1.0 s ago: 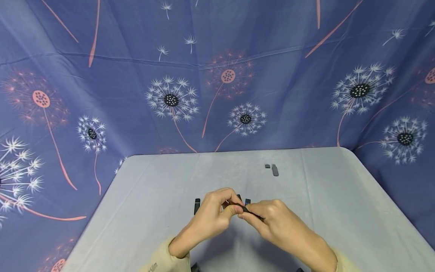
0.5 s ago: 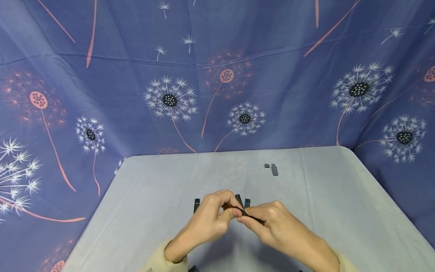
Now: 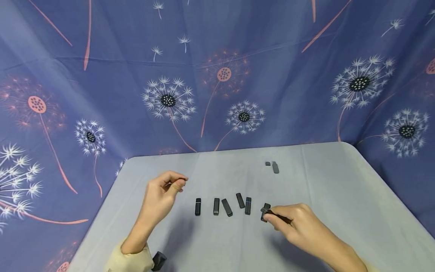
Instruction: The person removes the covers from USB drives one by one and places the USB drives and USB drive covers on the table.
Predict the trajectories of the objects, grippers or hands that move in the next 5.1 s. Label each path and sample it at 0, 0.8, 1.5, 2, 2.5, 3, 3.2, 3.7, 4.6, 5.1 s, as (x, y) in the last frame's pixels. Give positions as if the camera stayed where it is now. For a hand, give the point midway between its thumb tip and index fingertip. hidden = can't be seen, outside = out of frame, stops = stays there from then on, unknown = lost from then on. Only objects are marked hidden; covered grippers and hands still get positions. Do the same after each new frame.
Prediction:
black USB drive: (277, 216) (277, 199) (276, 191) (272, 179) (269, 164) (267, 156) (267, 154) (264, 155) (262, 168) (262, 168)
black USB drive cover: (183, 179) (207, 186) (215, 174) (220, 169) (231, 163) (239, 160) (239, 158) (243, 157) (248, 167) (251, 166)
left hand: (194, 184) (211, 186) (220, 174) (225, 169) (236, 162) (244, 159) (245, 157) (248, 157) (254, 167) (258, 166)
right hand: (272, 226) (282, 202) (283, 194) (278, 179) (275, 163) (273, 154) (273, 153) (270, 154) (267, 169) (268, 169)

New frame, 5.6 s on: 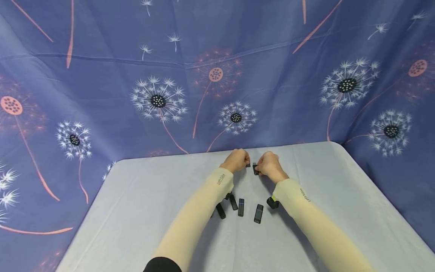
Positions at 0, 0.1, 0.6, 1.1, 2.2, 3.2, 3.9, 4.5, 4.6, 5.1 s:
left hand: (254, 164) (254, 163) (254, 164) (253, 164) (243, 170) (234, 200) (227, 213) unknown
right hand: (261, 169) (261, 169) (261, 169) (261, 170) (271, 172) (256, 208) (245, 216) (253, 220) (258, 221) (271, 212)

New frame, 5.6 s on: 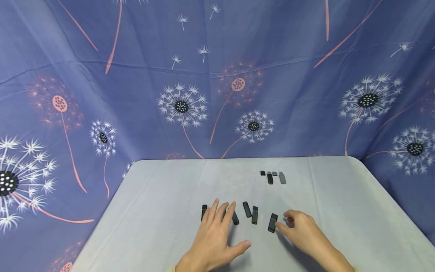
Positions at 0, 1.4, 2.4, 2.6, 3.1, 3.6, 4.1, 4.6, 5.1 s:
black USB drive: (273, 224) (272, 225) (274, 219) (274, 216) (277, 211) (272, 208) (261, 208) (255, 210) (258, 210)
black USB drive cover: (275, 216) (274, 216) (269, 214) (270, 212) (271, 207) (266, 203) (255, 204) (247, 205) (248, 206)
left hand: (247, 224) (255, 224) (255, 217) (253, 214) (251, 209) (249, 206) (250, 202) (257, 206) (258, 210)
right hand: (285, 223) (279, 228) (279, 226) (279, 223) (281, 219) (275, 213) (264, 213) (257, 215) (257, 215)

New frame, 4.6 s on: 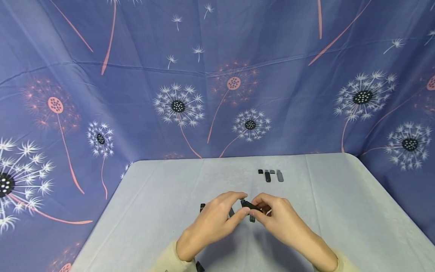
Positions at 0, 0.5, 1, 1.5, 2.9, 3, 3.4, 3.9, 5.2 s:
black USB drive: (251, 207) (254, 207) (256, 210) (257, 213) (258, 217) (258, 217) (256, 219) (257, 221) (264, 219)
black USB drive cover: (244, 202) (245, 204) (246, 207) (246, 209) (245, 212) (245, 212) (244, 212) (245, 212) (235, 201)
left hand: (253, 204) (255, 207) (257, 211) (257, 213) (256, 218) (256, 218) (256, 219) (255, 219) (245, 205)
right hand: (254, 212) (253, 212) (253, 215) (253, 219) (253, 225) (253, 226) (252, 227) (249, 224) (257, 222)

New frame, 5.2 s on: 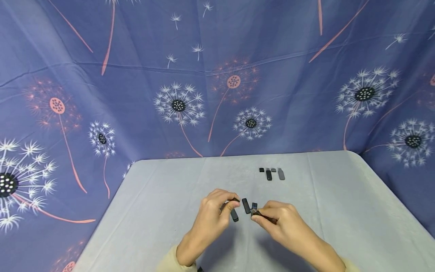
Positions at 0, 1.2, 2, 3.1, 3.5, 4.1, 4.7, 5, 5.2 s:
black USB drive: (264, 217) (273, 200) (281, 173) (270, 166) (267, 165) (260, 163) (259, 170) (259, 174) (258, 176)
black USB drive cover: (235, 199) (242, 198) (242, 185) (237, 177) (238, 171) (239, 169) (238, 172) (243, 174) (246, 175)
left hand: (245, 204) (248, 201) (246, 186) (242, 177) (243, 171) (245, 169) (245, 171) (249, 173) (251, 173)
right hand: (257, 221) (277, 200) (286, 174) (275, 166) (273, 163) (265, 162) (264, 170) (264, 174) (263, 175)

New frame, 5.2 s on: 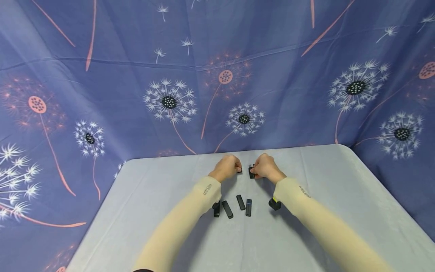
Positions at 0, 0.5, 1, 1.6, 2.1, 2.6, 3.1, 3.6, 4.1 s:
left hand: (245, 170) (250, 169) (249, 166) (250, 165) (248, 163) (247, 169) (250, 183) (246, 198) (237, 205)
right hand: (256, 172) (257, 172) (256, 172) (258, 172) (255, 172) (252, 177) (256, 187) (259, 202) (265, 213)

